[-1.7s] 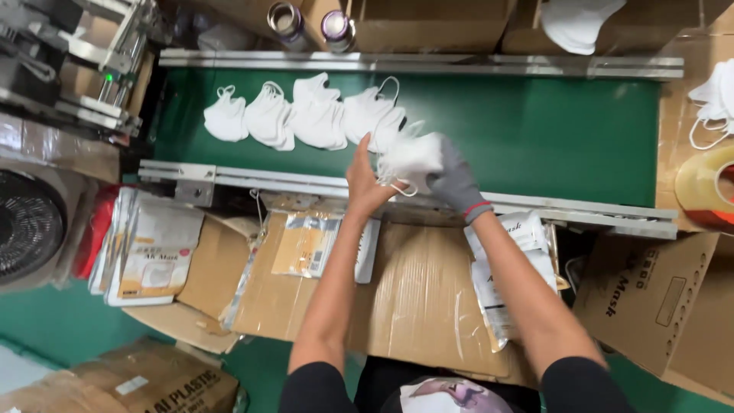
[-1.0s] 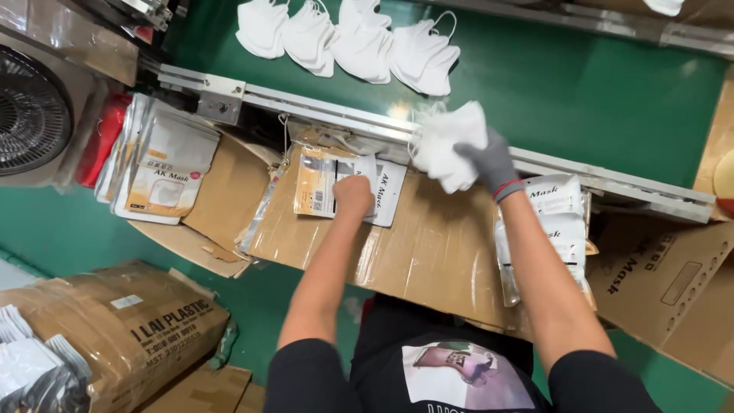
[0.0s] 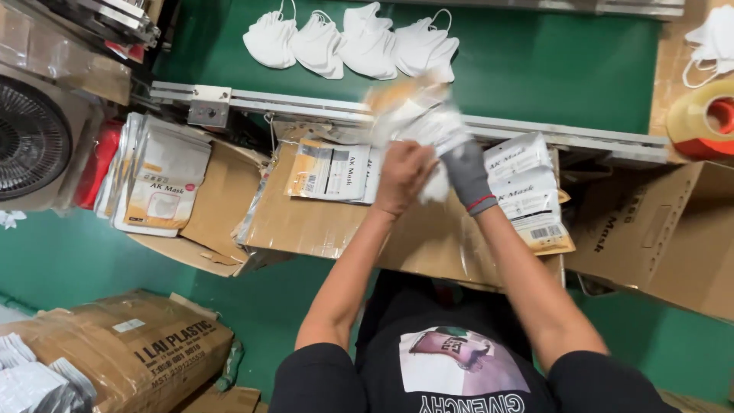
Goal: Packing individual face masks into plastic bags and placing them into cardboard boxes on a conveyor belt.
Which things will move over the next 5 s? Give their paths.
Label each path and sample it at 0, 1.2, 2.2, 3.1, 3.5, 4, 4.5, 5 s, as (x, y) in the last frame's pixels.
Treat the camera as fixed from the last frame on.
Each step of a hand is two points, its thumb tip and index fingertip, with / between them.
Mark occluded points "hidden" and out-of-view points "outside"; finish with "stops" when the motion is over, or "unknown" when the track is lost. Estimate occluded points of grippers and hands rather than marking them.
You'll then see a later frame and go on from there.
AK Mask plastic bag: (413, 115) (435, 211) (484, 171) stops
stack of white face masks: (424, 50) (424, 50) (456, 37) (476, 11) (454, 10) (368, 56) (337, 82) (404, 58)
left hand: (425, 156)/(417, 148) (426, 166)/(421, 169) (436, 64)/(423, 56) (463, 62)/(456, 54) (393, 60)/(383, 59) (360, 83)/(350, 65) (342, 90)/(332, 83) (394, 90)/(385, 56)
right hand: (438, 159)/(439, 152) (428, 183)/(434, 183) (455, 51)/(486, 55) (478, 45)/(479, 40) (458, 28)/(462, 13) (396, 62)/(396, 34) (427, 50)/(437, 57) (407, 81)/(402, 64)

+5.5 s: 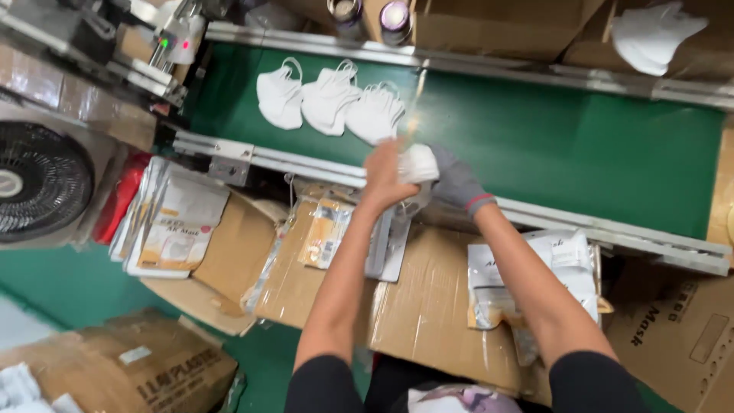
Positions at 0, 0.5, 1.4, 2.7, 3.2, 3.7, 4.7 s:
AK Mask plastic bag: (491, 287) (491, 287) (491, 287) (491, 287) (491, 287) (524, 311) (504, 329)
stack of white face masks: (417, 165) (438, 186) (413, 251) hidden hidden hidden hidden
AK Mask plastic bag: (335, 237) (336, 242) (355, 287) (473, 405) (434, 322) outside (486, 264)
stack of white face masks: (374, 115) (374, 115) (374, 115) (374, 115) (374, 115) (374, 115) (512, 131)
left hand: (417, 177)/(390, 136) (368, 248)/(365, 247) (403, 259)/(404, 259) (450, 317)/(448, 314) (399, 265)/(401, 269) (500, 345)/(517, 315) (471, 135)/(456, 127)
right hand: (429, 172)/(437, 137) (439, 185)/(456, 163) (411, 260)/(426, 244) (465, 330)/(472, 324) (493, 372)/(498, 353) outside (514, 129)/(528, 120)

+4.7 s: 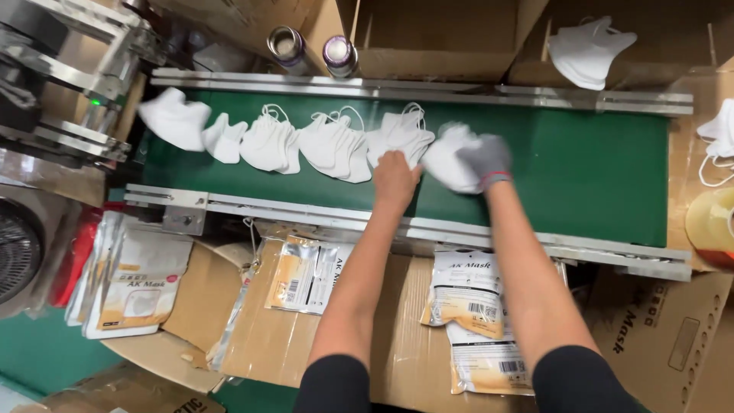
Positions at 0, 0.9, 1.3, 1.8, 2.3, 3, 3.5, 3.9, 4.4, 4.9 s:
stack of white face masks: (454, 159) (411, 149) (334, 131) (313, 169) (340, 195) (379, 175) (431, 161) (442, 164) (373, 213) (383, 240)
single white face mask: hidden hidden hidden hidden hidden (561, 59) (594, 49) (642, 16) hidden hidden
left hand: (417, 168)/(402, 161) (362, 157)/(345, 140) (356, 167)/(344, 149) (325, 184)/(314, 164) (359, 201)/(343, 170) (361, 173)/(362, 166) (408, 168)/(407, 164) (420, 183)/(419, 174) (383, 215)/(382, 197) (333, 282)/(329, 282)
right hand: (460, 156)/(473, 145) (428, 145)/(432, 133) (358, 150)/(359, 129) (354, 186)/(357, 158) (365, 198)/(362, 160) (418, 194)/(417, 176) (581, 81)/(604, 54) (639, 47)/(637, 47) (393, 219)/(398, 184) (401, 226)/(410, 205)

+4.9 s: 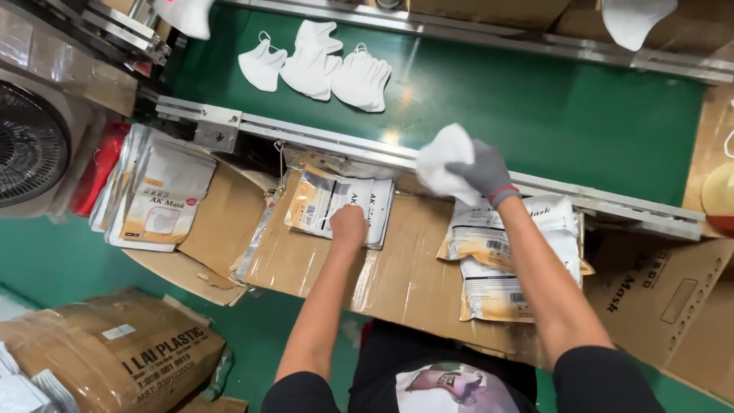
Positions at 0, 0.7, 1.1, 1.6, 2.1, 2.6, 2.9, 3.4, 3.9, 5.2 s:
stack of white face masks: (447, 163) (429, 195) (424, 185) (414, 204) (469, 225) hidden hidden hidden hidden hidden
AK Mask plastic bag: (333, 206) (331, 200) (339, 195) (370, 221) (429, 213) (424, 291) (444, 319) (415, 286) (493, 260) hidden
pile of filled mask bags: (553, 241) (553, 241) (553, 241) (553, 241) (553, 241) (553, 241) (553, 241) (553, 241) (549, 261) outside
left hand: (361, 219)/(357, 219) (359, 199)/(353, 193) (365, 200)/(366, 201) (394, 219)/(395, 217) (429, 240)/(438, 226) (430, 279)/(428, 267) (425, 280)/(422, 277) (396, 242)/(395, 248) (498, 253)/(490, 223) (673, 292)/(682, 268)
right hand: (448, 164)/(458, 145) (437, 193)/(433, 181) (429, 189)/(423, 180) (417, 218)/(436, 204) (443, 244)/(443, 225) (455, 272)/(459, 268) (455, 290)/(461, 287) (482, 351)/(485, 351) (573, 234)/(586, 236) outside

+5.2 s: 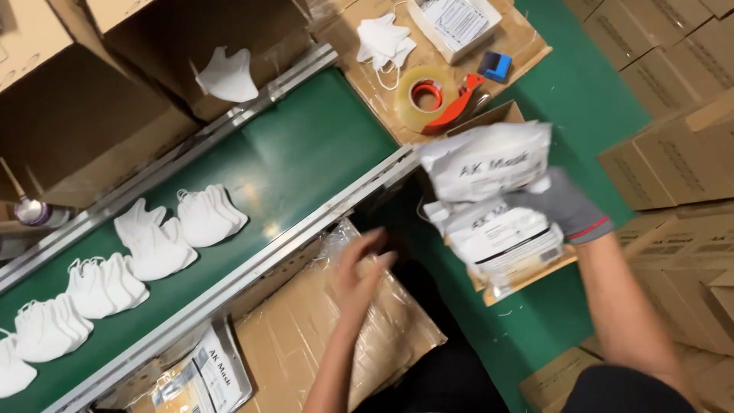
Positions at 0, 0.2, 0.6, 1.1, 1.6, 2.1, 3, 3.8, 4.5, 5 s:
pile of filled mask bags: (493, 212) (496, 231) (515, 294) (530, 140) (481, 173) (471, 207) stops
AK Mask plastic bag: (487, 161) (477, 188) (475, 237) (359, 176) (410, 212) (422, 207) outside (548, 179) (468, 191) hidden
stack of white face masks: (211, 216) (211, 216) (211, 216) (211, 216) (211, 216) (211, 216) (211, 216) (211, 216) (211, 216) (304, 151)
left hand: (382, 258)/(372, 238) (438, 174)/(436, 169) (459, 238)/(454, 234) (326, 175)/(324, 172) (386, 200)/(384, 199) (395, 202)/(395, 200) (345, 385)/(334, 380) (267, 343)/(265, 332) (290, 300)/(288, 296) (303, 220)/(285, 206)
right hand: (505, 203)/(501, 178) (494, 226)/(488, 209) (498, 272)/(487, 259) (528, 151)/(523, 142) (471, 177)/(483, 152) (445, 226)/(462, 203) (355, 397)/(342, 383) (537, 206)/(541, 188) (453, 171)/(452, 169) (306, 159)/(317, 144)

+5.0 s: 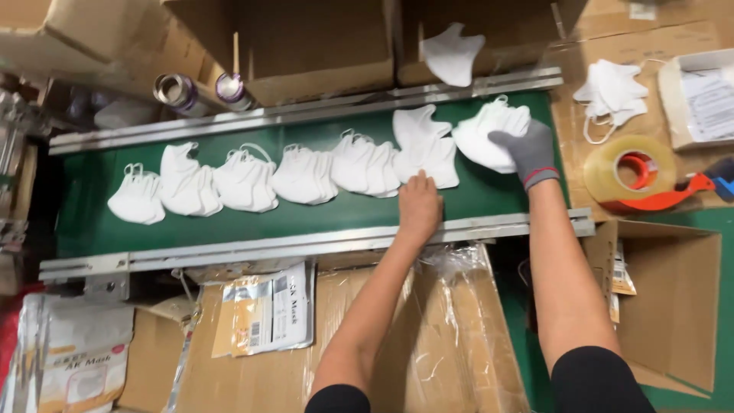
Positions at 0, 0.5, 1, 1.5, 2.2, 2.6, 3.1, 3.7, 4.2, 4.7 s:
stack of white face masks: (491, 135) (383, 140) (391, 156) (338, 190) (344, 202) (363, 219) (330, 251) (362, 305) (379, 282) hidden
AK Mask plastic bag: (264, 312) (264, 312) (264, 312) (264, 312) (264, 312) (263, 293) (257, 310) (303, 340) (329, 324) (334, 404)
left hand: (441, 198)/(432, 175) (320, 197)/(317, 193) (322, 173)/(313, 169) (336, 212)/(319, 184) (353, 217)/(337, 185) (289, 295)/(288, 295) (298, 285)/(300, 280) (344, 311)/(342, 309) (359, 338)/(365, 307) (331, 361)/(328, 347)
right hand: (480, 143)/(494, 134) (396, 149)/(403, 139) (400, 161)/(410, 153) (364, 186)/(358, 151) (354, 204)/(346, 173) (370, 218)/(377, 190) (339, 254)/(340, 238) (356, 312)/(363, 281) (380, 297)/(371, 266) (366, 330)/(365, 323)

